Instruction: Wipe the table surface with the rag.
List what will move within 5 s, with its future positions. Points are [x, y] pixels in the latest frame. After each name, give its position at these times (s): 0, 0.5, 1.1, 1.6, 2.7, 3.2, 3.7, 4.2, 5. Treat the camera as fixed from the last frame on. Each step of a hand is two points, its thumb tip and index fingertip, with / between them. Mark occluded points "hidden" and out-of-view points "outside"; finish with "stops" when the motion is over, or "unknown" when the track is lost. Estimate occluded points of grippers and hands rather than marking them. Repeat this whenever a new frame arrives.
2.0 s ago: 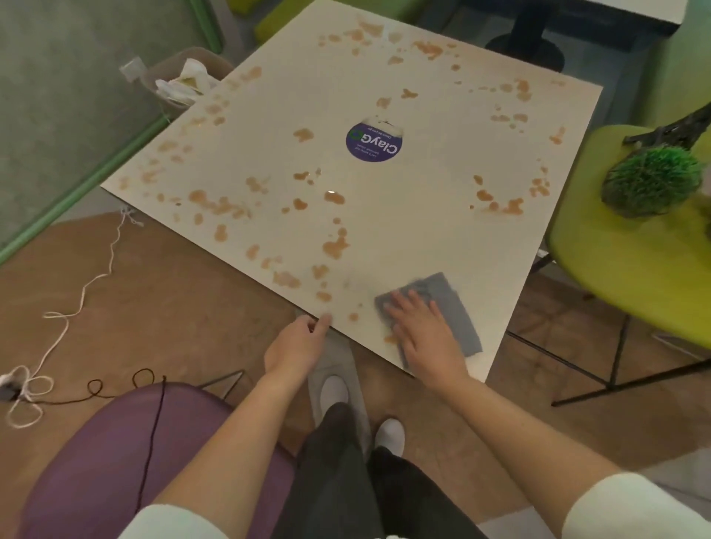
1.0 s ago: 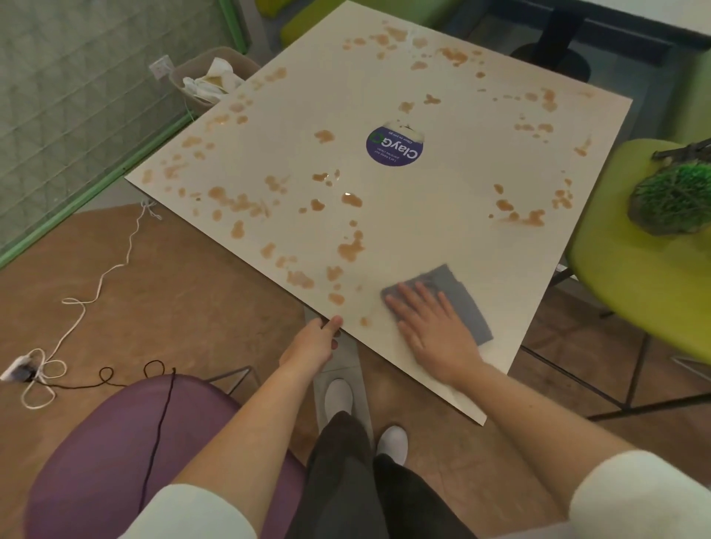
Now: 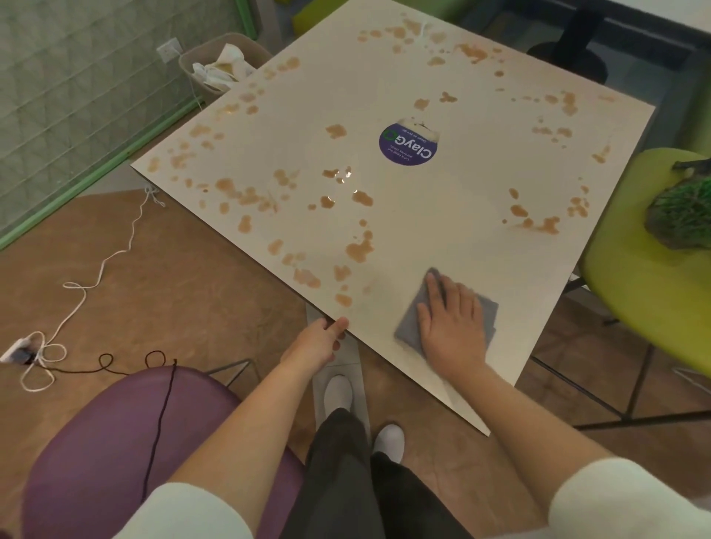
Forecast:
gray cleaning rag: [447, 319] [411, 299] [370, 287] [364, 279] [387, 243] [363, 259] [346, 283] [329, 268] [350, 271]
left hand: [344, 315]/[342, 333] [333, 308]/[326, 320] [305, 297]/[291, 297] [305, 298]/[289, 300] [305, 297]/[291, 300] [305, 297]/[292, 299] [271, 268]/[260, 271] stops
right hand: [427, 305]/[438, 280] [387, 292]/[397, 271] [348, 287]/[339, 270] [344, 278]/[338, 258] [367, 237]/[368, 219] [338, 262]/[335, 241] [321, 292]/[313, 268] [305, 276]/[298, 250] [326, 279]/[316, 260]

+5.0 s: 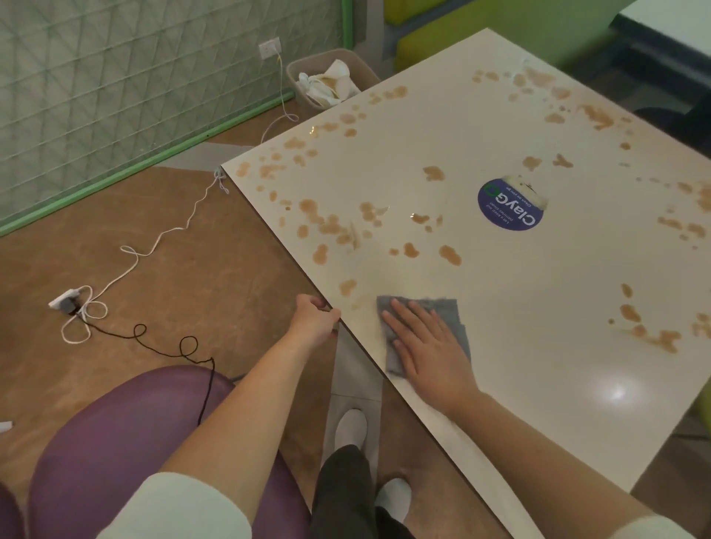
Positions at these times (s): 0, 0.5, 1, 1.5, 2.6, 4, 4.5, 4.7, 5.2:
gray cleaning rag: [424, 337] [403, 295] [376, 311] [414, 300] [448, 294] [416, 270] [403, 245] [389, 262] [355, 277]
left hand: [335, 309]/[320, 304] [336, 309]/[320, 304] [337, 313]/[325, 309] [319, 271]/[317, 297] [309, 283]/[314, 294] [310, 280]/[314, 294] [311, 281]/[320, 292] [310, 281]/[318, 289] [286, 247]/[298, 252]
right hand: [396, 340]/[387, 313] [380, 288]/[372, 272] [357, 319]/[340, 295] [387, 301]/[383, 274] [424, 294]/[416, 269] [395, 276]/[379, 253] [380, 248]/[369, 227] [364, 262]/[361, 237] [326, 279]/[328, 255]

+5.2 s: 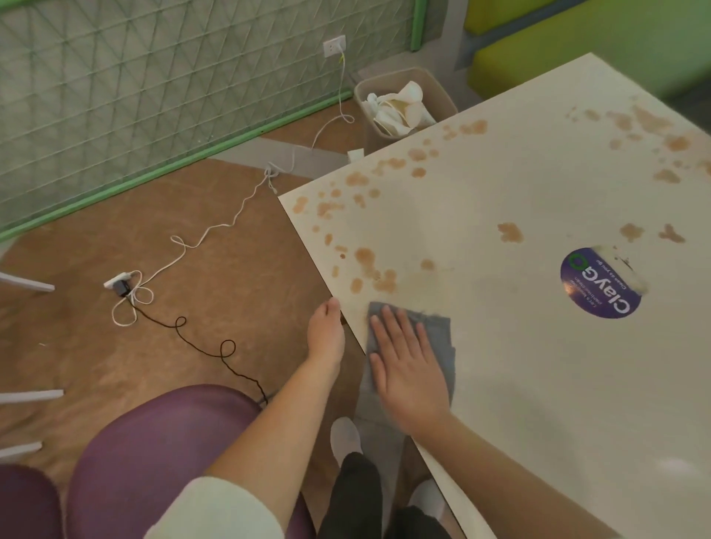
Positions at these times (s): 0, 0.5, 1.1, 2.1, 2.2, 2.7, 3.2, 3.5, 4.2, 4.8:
gray cleaning rag: [409, 351] [406, 325] [401, 266] [381, 304] [405, 277] [383, 256] [389, 256] [399, 254] [345, 241] [352, 209]
left hand: [337, 300]/[348, 303] [333, 300]/[339, 297] [333, 302]/[335, 294] [335, 303]/[336, 293] [335, 304]/[335, 291] [316, 259]/[319, 261] [311, 263]/[318, 257] [311, 267]/[315, 263] [283, 201]/[295, 212] [282, 202]/[293, 213]
right hand: [378, 351]/[381, 318] [379, 323]/[374, 294] [375, 258]/[377, 234] [357, 306]/[351, 280] [379, 275]/[378, 249] [357, 251]/[356, 227] [358, 250]/[363, 226] [372, 252]/[371, 226] [320, 232]/[336, 213] [326, 205]/[333, 186]

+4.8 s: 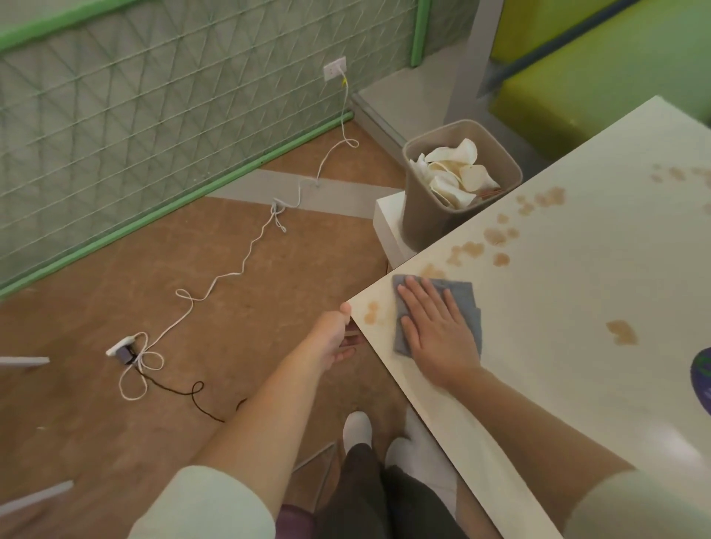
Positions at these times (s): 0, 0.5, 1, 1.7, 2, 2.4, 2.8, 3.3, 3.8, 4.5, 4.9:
gray cleaning rag: [437, 317] [424, 319] [408, 330] [415, 298] [396, 309] [428, 327] [445, 316] [486, 312] [527, 285] [515, 264] [519, 255]
left hand: [346, 305]/[362, 319] [346, 304]/[359, 311] [346, 306]/[357, 312] [347, 302]/[355, 309] [350, 291]/[355, 309] [380, 278]/[387, 288] [400, 263]/[409, 272] [402, 266]/[406, 276] [456, 221]/[446, 242] [455, 225]/[439, 241] [457, 224]/[444, 245]
right hand: [407, 315]/[406, 284] [391, 318]/[387, 288] [379, 333]/[370, 305] [391, 282]/[405, 258] [371, 292]/[387, 268] [408, 305]/[430, 282] [428, 290]/[450, 274] [468, 285]/[496, 272] [508, 260]/[534, 250] [492, 246]/[506, 228] [496, 236]/[508, 217]

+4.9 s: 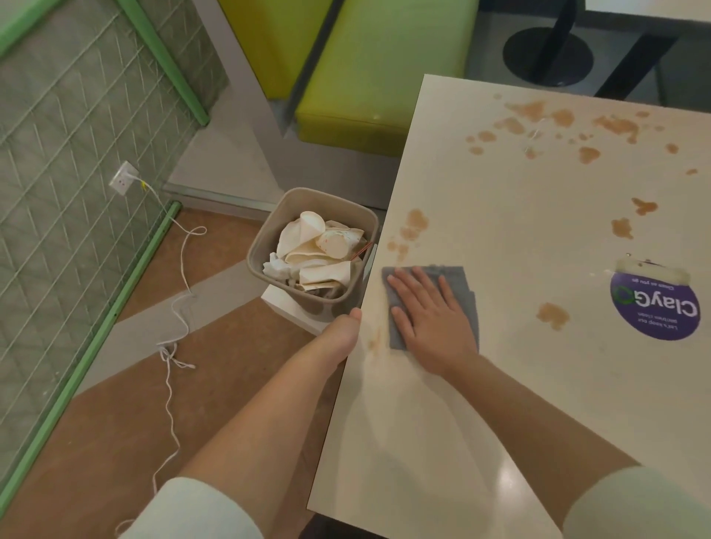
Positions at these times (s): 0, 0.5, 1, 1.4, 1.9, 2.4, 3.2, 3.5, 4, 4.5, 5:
gray cleaning rag: [430, 309] [442, 300] [431, 330] [442, 351] [430, 382] [442, 371] [611, 352] [543, 345] [542, 328] [531, 293] [481, 246]
left hand: [355, 306]/[357, 325] [353, 310]/[358, 331] [356, 309]/[362, 328] [352, 308]/[355, 327] [358, 309]/[358, 325] [356, 306]/[355, 302] [456, 296]/[462, 281] [462, 295]/[461, 283] [465, 292]/[462, 281] [445, 263]/[455, 258] [382, 213]/[382, 200]
right hand: [398, 306]/[395, 275] [411, 292]/[414, 263] [399, 317]/[416, 286] [414, 331]/[437, 305] [407, 358]/[430, 331] [411, 351]/[427, 321] [583, 331]/[590, 303] [512, 334]/[510, 302] [511, 318]/[511, 288] [501, 278]/[508, 253] [457, 227]/[469, 203]

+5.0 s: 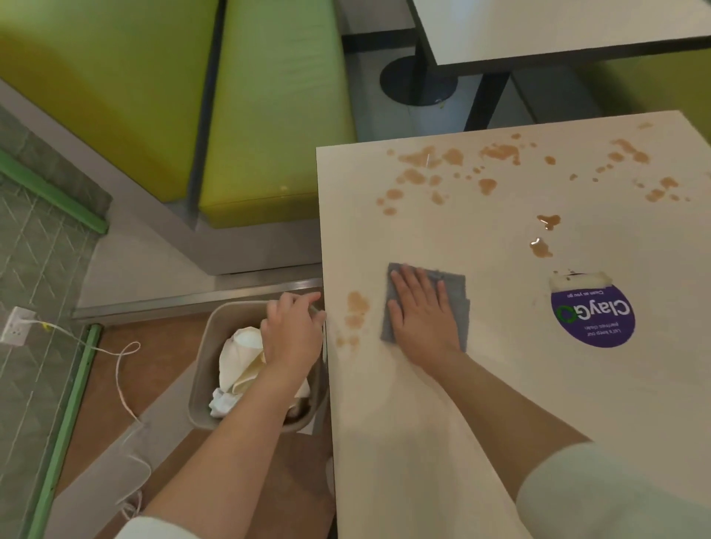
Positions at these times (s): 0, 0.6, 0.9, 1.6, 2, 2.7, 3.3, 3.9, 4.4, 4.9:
gray cleaning rag: [425, 309] [372, 322] [370, 303] [402, 320] [435, 300] [396, 267] [405, 217] [387, 230] [426, 231] [446, 255]
left hand: [318, 308]/[315, 292] [321, 315]/[318, 299] [318, 314]/[318, 300] [309, 312]/[318, 303] [324, 276]/[321, 272] [331, 219]/[320, 235] [325, 215]/[318, 234] [319, 215]/[316, 234] [322, 216]/[317, 229] [336, 207]/[318, 211]
right hand: [396, 298]/[400, 268] [342, 327]/[331, 300] [340, 300]/[332, 274] [373, 314]/[375, 284] [403, 292]/[407, 263] [365, 260]/[368, 234] [379, 207]/[382, 186] [361, 228]/[357, 204] [401, 223]/[402, 206] [421, 241]/[433, 220]

